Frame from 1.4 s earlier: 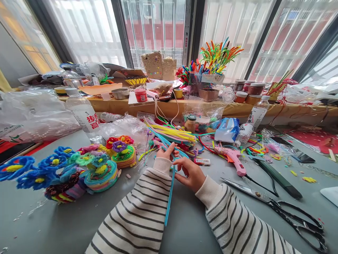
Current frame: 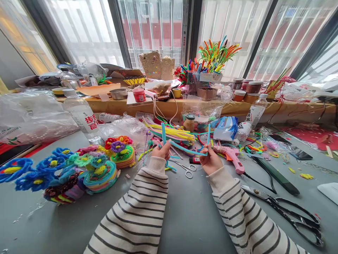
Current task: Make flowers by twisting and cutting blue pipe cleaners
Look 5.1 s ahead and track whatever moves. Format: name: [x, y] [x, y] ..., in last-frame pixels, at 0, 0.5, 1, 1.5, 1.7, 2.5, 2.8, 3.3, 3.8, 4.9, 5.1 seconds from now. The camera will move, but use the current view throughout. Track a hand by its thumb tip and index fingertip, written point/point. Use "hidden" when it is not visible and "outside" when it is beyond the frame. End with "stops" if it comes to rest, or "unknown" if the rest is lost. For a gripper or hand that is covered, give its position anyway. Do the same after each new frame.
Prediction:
long blue pipe cleaner: [190, 152] [192, 154] [193, 158] [202, 172] [199, 177] [199, 166] [205, 158] [197, 154] [193, 152] [192, 153] [191, 155]
short blue pipe cleaner pieces: [164, 135] [172, 139] [171, 141] [196, 160] [197, 167] [192, 147] [179, 141] [176, 137] [165, 135] [162, 135] [162, 135]
left hand: [172, 140]/[173, 143] [165, 136]/[180, 140] [180, 144]/[176, 140] [195, 171]/[202, 171] [197, 179]/[204, 180] [193, 158]/[197, 160] [184, 147]/[178, 162] [186, 151]/[185, 141] [177, 142]/[178, 144] [174, 142]/[176, 142] [174, 141]/[177, 143]
right hand: [208, 143]/[207, 146] [211, 144]/[210, 146] [214, 141]/[212, 147] [192, 156]/[191, 152] [188, 162]/[185, 160] [200, 145]/[192, 152] [203, 143]/[197, 154] [197, 150]/[200, 151] [201, 146]/[201, 148] [211, 141]/[206, 142] [217, 140]/[205, 140]

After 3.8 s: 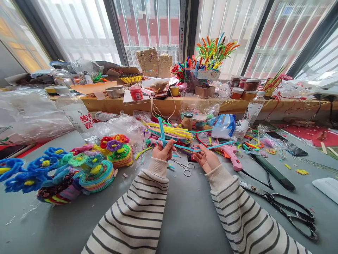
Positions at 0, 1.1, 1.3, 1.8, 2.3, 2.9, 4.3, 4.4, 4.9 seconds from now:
long blue pipe cleaner: [191, 150] [190, 152] [189, 153] [182, 146] [181, 147] [179, 150] stops
left hand: [174, 140]/[175, 143] [172, 140]/[174, 141] [171, 140]/[175, 141] [173, 141]/[173, 139] [173, 141]/[172, 139] [171, 140]/[172, 141] [170, 140]/[170, 148] [170, 140]/[169, 150] [179, 144]/[179, 148]
right hand: [199, 144]/[199, 146] [209, 139]/[204, 140] [215, 137]/[203, 138] [191, 150]/[186, 151] [191, 150]/[185, 153] [184, 158]/[183, 158] [183, 158]/[185, 153] [184, 157]/[185, 155] [185, 156]/[184, 160]

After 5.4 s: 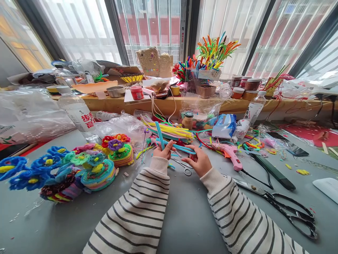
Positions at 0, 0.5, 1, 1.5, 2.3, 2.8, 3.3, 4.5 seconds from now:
long blue pipe cleaner: [182, 149] [181, 148] [180, 148] [179, 147] [179, 149] [176, 143] [181, 139] [184, 145]
short blue pipe cleaner pieces: [160, 136] [159, 135] [158, 134] [155, 134] [156, 134] [162, 134] [163, 134] [173, 150]
left hand: [174, 141]/[175, 145] [172, 140]/[174, 143] [171, 140]/[172, 142] [169, 138]/[170, 141] [169, 139]/[170, 143] [165, 136]/[163, 142] [163, 137]/[162, 137] [172, 142]/[167, 143]
right hand: [184, 157]/[186, 148] [187, 153]/[188, 152] [187, 153]/[187, 152] [188, 153]/[186, 155] [188, 151]/[185, 158] [190, 150]/[190, 151] [190, 151]/[190, 153] [199, 144]/[199, 147]

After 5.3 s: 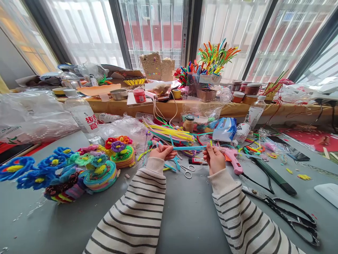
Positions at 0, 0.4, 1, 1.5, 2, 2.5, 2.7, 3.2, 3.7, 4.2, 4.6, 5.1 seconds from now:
long blue pipe cleaner: [188, 148] [187, 151] [181, 147] [180, 144] [180, 146] [180, 144] [181, 144] [185, 147] [187, 147] [185, 149] stops
short blue pipe cleaner pieces: [175, 157] [166, 148] [170, 150] [169, 149] [168, 148] [168, 148] [169, 149] [172, 151] [174, 152] stops
small silver scissors: [185, 169] [185, 169] [185, 169] [185, 171] [190, 162] [193, 154] [193, 158] [192, 156] [193, 154] [191, 157] stops
left hand: [175, 147]/[173, 148] [174, 147]/[175, 145] [173, 149]/[178, 145] [172, 148]/[175, 147] [174, 149]/[173, 148] [174, 149]/[174, 149] [175, 150]/[175, 150] [180, 153]/[180, 152] [180, 154]/[184, 150] [180, 152]/[184, 152] [179, 154]/[183, 154] [177, 152]/[182, 154]
right hand: [207, 144]/[207, 149] [205, 146]/[204, 147] [189, 166]/[192, 165] [188, 175]/[192, 173] [194, 171]/[195, 171] [198, 155]/[193, 167] [201, 159]/[190, 173] [204, 154]/[188, 170] [193, 160]/[188, 166] [196, 162]/[189, 173] [204, 164]/[197, 178] [199, 165]/[198, 177]

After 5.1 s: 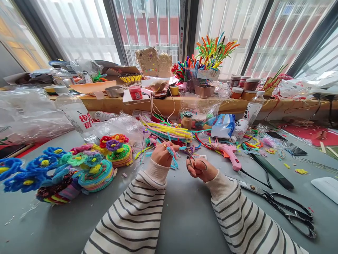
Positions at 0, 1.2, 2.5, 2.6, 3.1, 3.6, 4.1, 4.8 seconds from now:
long blue pipe cleaner: [182, 148] [186, 152] [170, 147] [171, 147] [171, 149] [186, 149] [183, 143] [163, 142]
short blue pipe cleaner pieces: [171, 152] [176, 154] [163, 147] [164, 148] [165, 150] [172, 150] [173, 151] [162, 146]
left hand: [174, 150]/[179, 151] [181, 154]/[185, 154] [170, 148]/[162, 152] [173, 150]/[163, 154] [172, 152]/[165, 155] [184, 154]/[180, 154] [185, 152]/[182, 154] [171, 143]/[173, 147]
right hand: [197, 162]/[196, 174] [208, 154]/[191, 176] [196, 153]/[193, 169] [191, 156]/[190, 168] [189, 155]/[186, 166] [187, 159]/[189, 165] [183, 163]/[184, 166] [205, 149]/[186, 168]

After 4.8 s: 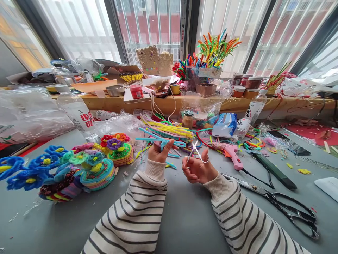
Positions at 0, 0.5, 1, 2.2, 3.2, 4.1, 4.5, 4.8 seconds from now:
long blue pipe cleaner: [164, 141] [169, 144] [173, 146] [166, 139] stops
short blue pipe cleaner pieces: [163, 145] [168, 148] [169, 149] [161, 146] [160, 145] [159, 145] [158, 145] [156, 144]
small silver scissors: [194, 150] [194, 153] [197, 150] [183, 166] [187, 159] [191, 159] [182, 165] [183, 164]
left hand: [172, 142]/[174, 146] [179, 145]/[179, 145] [182, 148]/[183, 148] [175, 140]/[177, 147] [176, 141]/[176, 145] [176, 142]/[176, 146] [173, 139]/[175, 144] [173, 139]/[173, 144]
right hand: [206, 148]/[187, 167] [212, 148]/[191, 174] [216, 147]/[199, 171] [179, 180]/[183, 178] [190, 167]/[188, 178] [201, 164]/[196, 182] [177, 179]/[188, 178] [177, 176]/[189, 175]

